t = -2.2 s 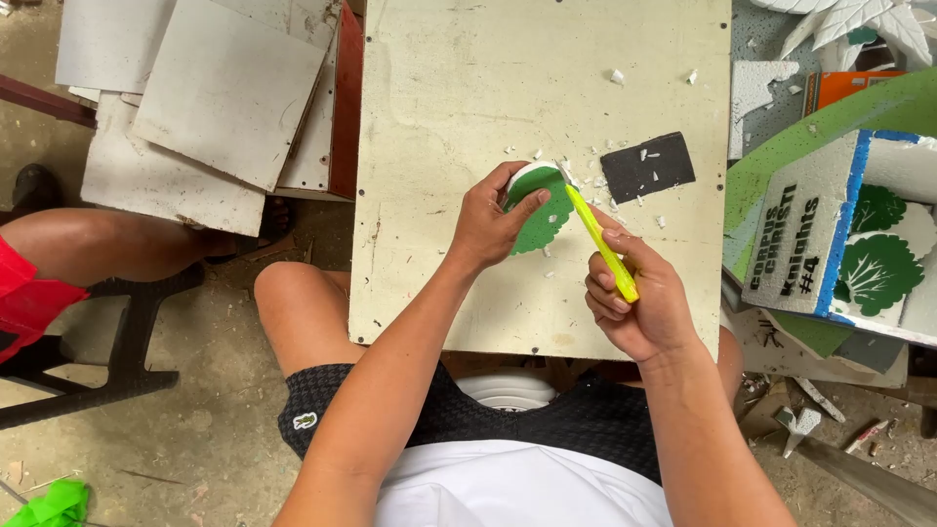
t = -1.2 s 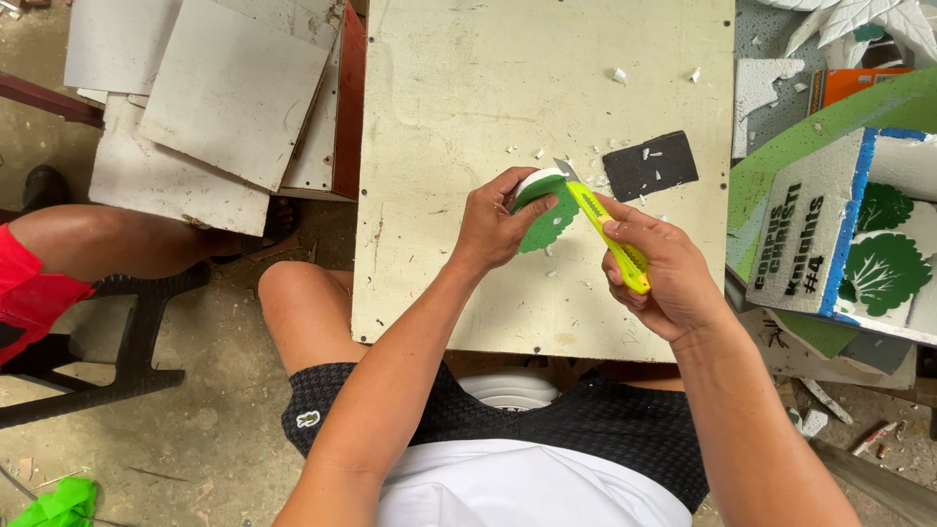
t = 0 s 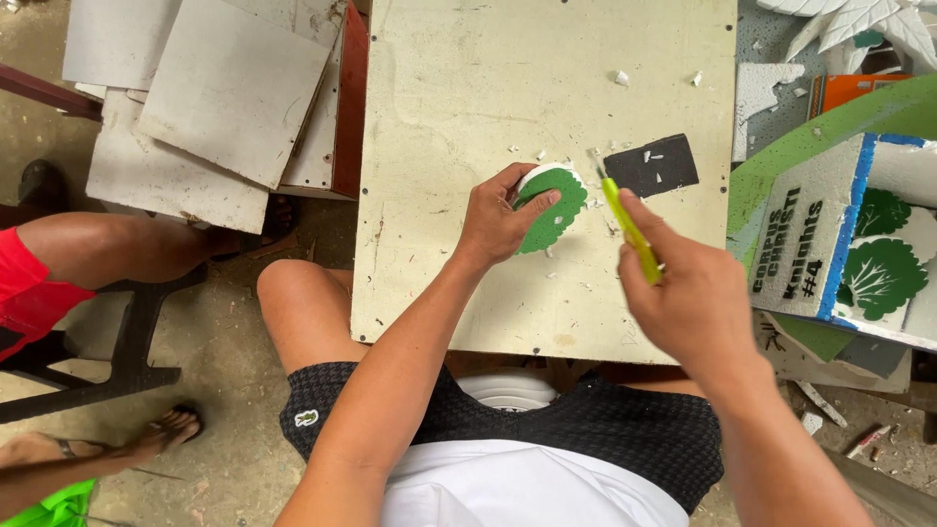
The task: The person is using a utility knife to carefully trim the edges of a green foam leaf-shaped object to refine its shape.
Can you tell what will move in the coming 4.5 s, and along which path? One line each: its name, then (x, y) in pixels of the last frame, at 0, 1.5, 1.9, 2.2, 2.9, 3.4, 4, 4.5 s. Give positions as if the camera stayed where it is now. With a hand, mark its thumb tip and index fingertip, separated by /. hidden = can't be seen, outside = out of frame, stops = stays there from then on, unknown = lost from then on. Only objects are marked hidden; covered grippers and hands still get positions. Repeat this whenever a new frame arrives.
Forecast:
green and white foam leaf cutout: (548, 208) (540, 212) (542, 221) (564, 238) (559, 237) (528, 198) (516, 213) (521, 215)
neon yellow utility knife: (627, 220) (645, 191) (641, 241) (628, 231) (665, 228) (653, 232) (602, 220) (592, 224)
left hand: (556, 199)/(548, 175) (546, 192)/(536, 163) (534, 196)/(518, 165) (545, 225)/(529, 200) (553, 261)/(534, 233) (520, 187)/(517, 171) (526, 203)/(524, 184) (528, 207)/(530, 187)
right hand: (633, 248)/(630, 193) (643, 226)/(659, 175) (643, 253)/(644, 234) (599, 247)/(604, 240) (657, 232)/(642, 220) (655, 243)/(638, 220) (608, 250)/(610, 211) (606, 250)/(601, 216)

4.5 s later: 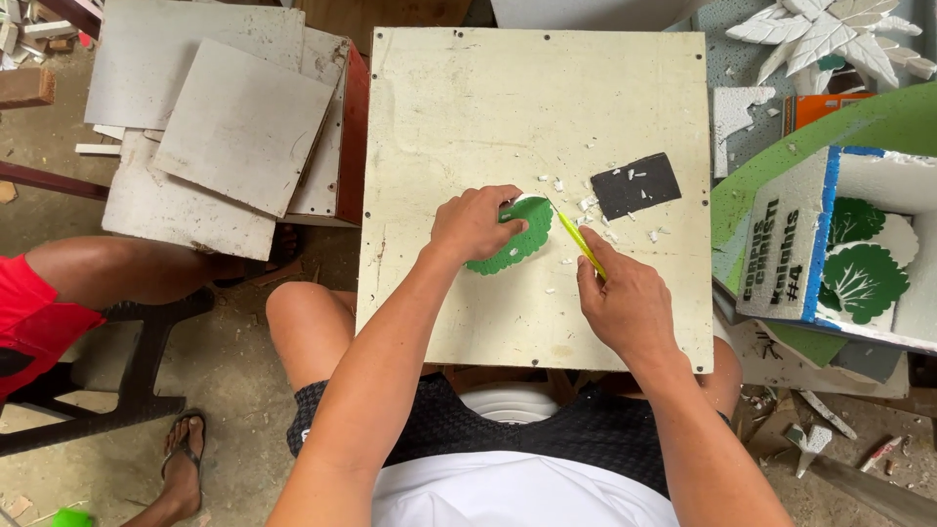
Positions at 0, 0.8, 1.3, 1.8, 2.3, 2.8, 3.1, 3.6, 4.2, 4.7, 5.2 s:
neon yellow utility knife: (578, 240) (573, 235) (588, 230) (592, 259) (591, 268) (592, 266) (590, 258) (585, 253) (582, 240) (576, 240) (582, 228)
right hand: (593, 263)/(587, 233) (585, 256)/(583, 231) (598, 251)/(598, 230) (604, 259)/(586, 246) (602, 265)/(584, 253) (602, 262)/(585, 249) (600, 254)/(587, 241) (594, 252)/(582, 236) (593, 266)/(588, 232) (592, 264)/(583, 236) (599, 255)/(595, 226)

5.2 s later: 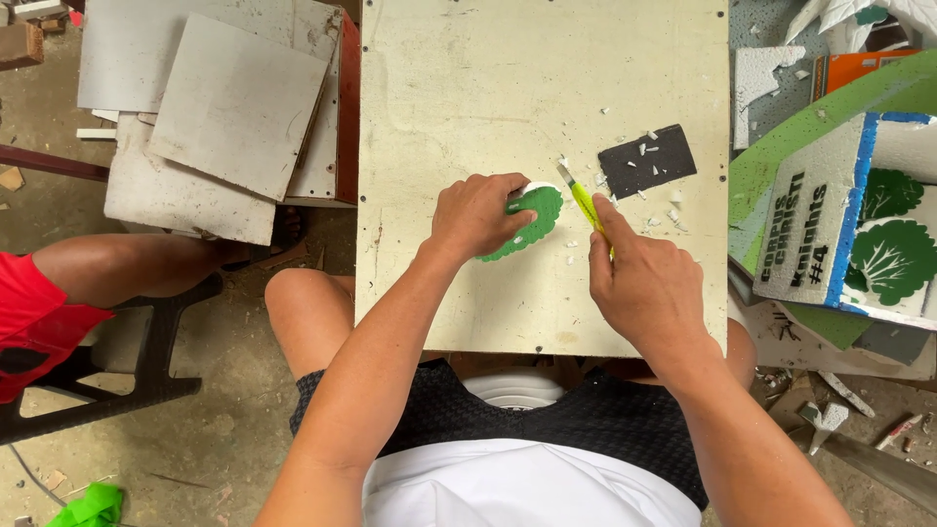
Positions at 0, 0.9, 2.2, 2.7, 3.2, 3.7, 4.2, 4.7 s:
green and white foam leaf cutout: (524, 221) (522, 219) (522, 218) (558, 244) (562, 263) (571, 289) (566, 272) (541, 228)
neon yellow utility knife: (589, 209) (579, 215) (588, 233) (618, 224) (615, 223) (602, 232) (650, 215) (648, 233)
left hand: (523, 218)/(523, 195) (522, 215)/(520, 192) (526, 212)/(521, 191) (562, 222)/(549, 177) (561, 242)/(547, 230) (543, 243)/(535, 238) (553, 269)/(539, 256) (534, 244)/(518, 227)
right hand: (607, 239)/(603, 206) (589, 240)/(589, 211) (600, 236)/(589, 212) (605, 230)/(605, 231) (591, 248)/(604, 236) (585, 263)/(598, 244) (636, 221)/(633, 223) (656, 240)/(637, 238)

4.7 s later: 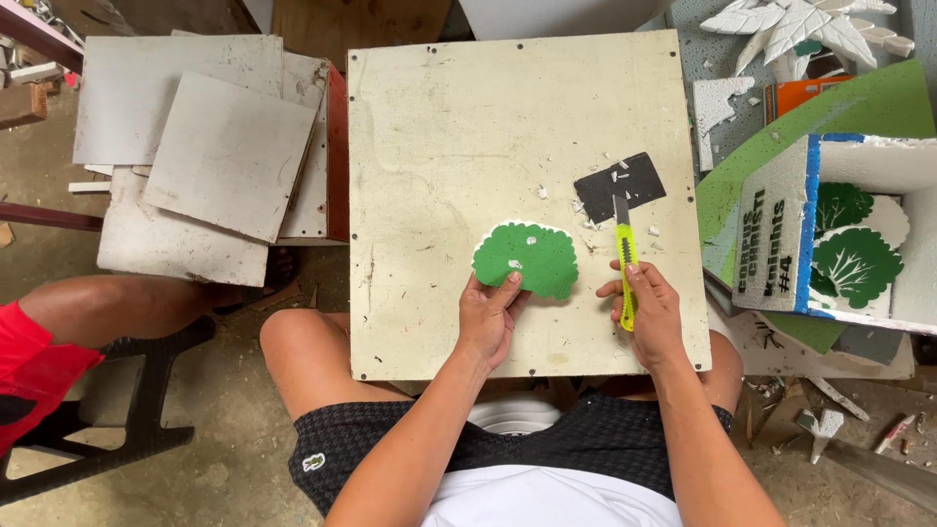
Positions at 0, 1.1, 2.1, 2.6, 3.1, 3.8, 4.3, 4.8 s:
green and white foam leaf cutout: (526, 259) (518, 258) (508, 241) (513, 242) (514, 242) (507, 242) (514, 242) (515, 241)
neon yellow utility knife: (627, 261) (619, 259) (574, 253) (566, 250) (563, 248) (591, 247) (572, 273) (576, 281)
left hand: (521, 275)/(505, 259) (505, 250)/(491, 240) (497, 225)/(504, 225) (499, 228)/(504, 230) (499, 228)/(503, 232) (493, 232)/(499, 229) (497, 236)/(506, 224) (500, 238)/(508, 217)
right hand: (634, 266)/(616, 265) (626, 268)/(612, 266) (583, 272)/(575, 239) (580, 269)/(570, 240) (581, 272)/(571, 241) (606, 260)/(596, 244) (582, 271)/(568, 248) (585, 277)/(570, 254)

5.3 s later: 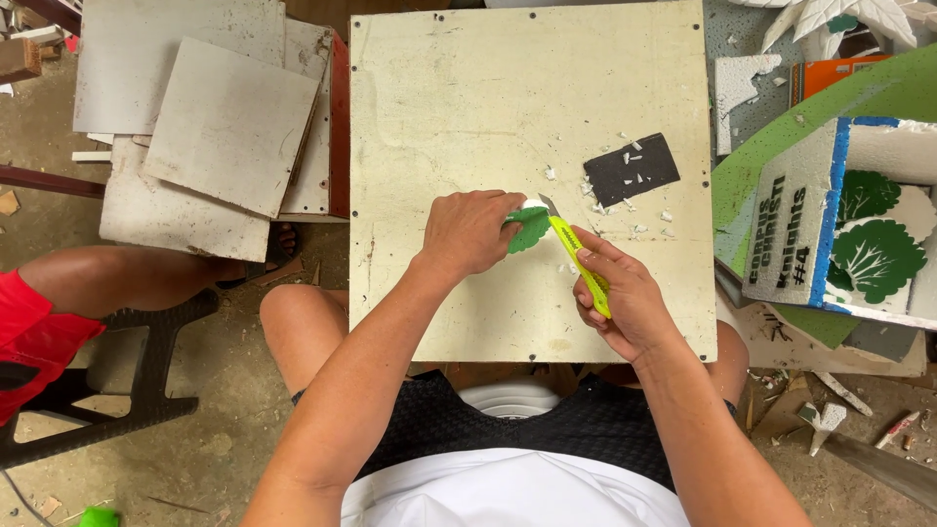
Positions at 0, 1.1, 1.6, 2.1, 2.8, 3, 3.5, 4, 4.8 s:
green and white foam leaf cutout: (521, 227) (524, 225) (528, 228) (528, 228) (527, 242) (548, 260) (542, 259) (526, 242) (529, 242)
neon yellow utility knife: (577, 256) (597, 241) (576, 247) (572, 245) (629, 249) (621, 253) (617, 249) (579, 261) (581, 261)
left hand: (508, 222)/(515, 205) (505, 222)/(513, 210) (510, 221)/(513, 220) (511, 221)/(516, 216) (524, 225)/(524, 179) (542, 241)/(541, 201) (540, 246)/(531, 221) (515, 230)/(518, 225) (517, 234)/(523, 222)
right hand: (585, 254)/(576, 228) (600, 264)/(597, 223) (585, 271)/(576, 231) (585, 267)/(568, 232) (631, 259)/(616, 249) (621, 260)/(614, 255) (620, 268)/(610, 248) (590, 286)/(580, 251) (590, 278)/(581, 245)

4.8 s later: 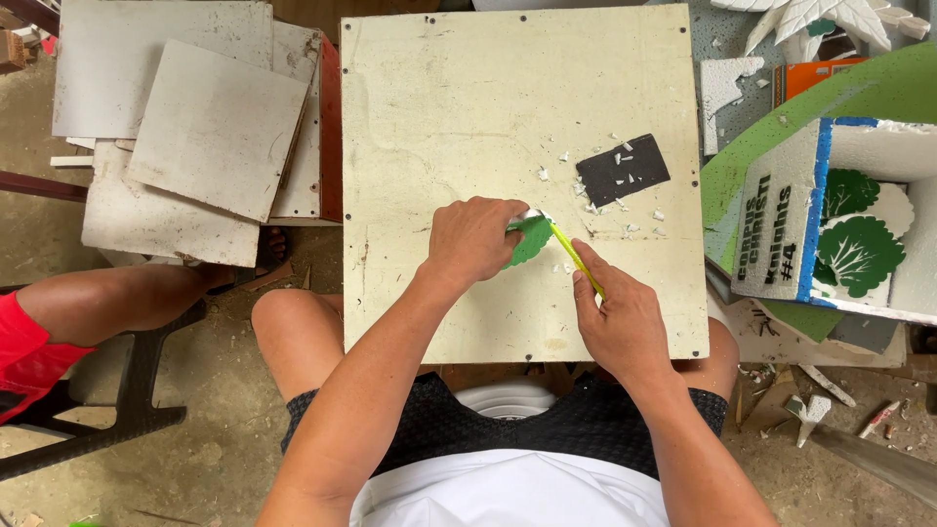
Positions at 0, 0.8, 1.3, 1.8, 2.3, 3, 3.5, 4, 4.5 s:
green and white foam leaf cutout: (523, 240) (522, 240) (521, 240) (520, 241) (522, 242) (522, 239) (525, 240) (517, 253) (560, 266)
neon yellow utility knife: (575, 259) (579, 274) (580, 272) (574, 263) (576, 262) (568, 254) (564, 254) (624, 239) (616, 246)
left hand: (510, 232)/(515, 221) (509, 238)/(510, 222) (508, 238)/(512, 219) (509, 239)/(512, 222) (511, 237)/(510, 224) (507, 233)/(508, 222) (508, 232)/(508, 227) (514, 243)/(517, 220) (558, 245)/(533, 221)
right hand: (585, 276)/(575, 242) (596, 278)/(581, 252) (595, 276)/(581, 248) (587, 272)/(578, 242) (590, 275)/(580, 244) (588, 289)/(572, 246) (585, 292)/(565, 253) (627, 265)/(634, 223) (605, 259)/(607, 248)

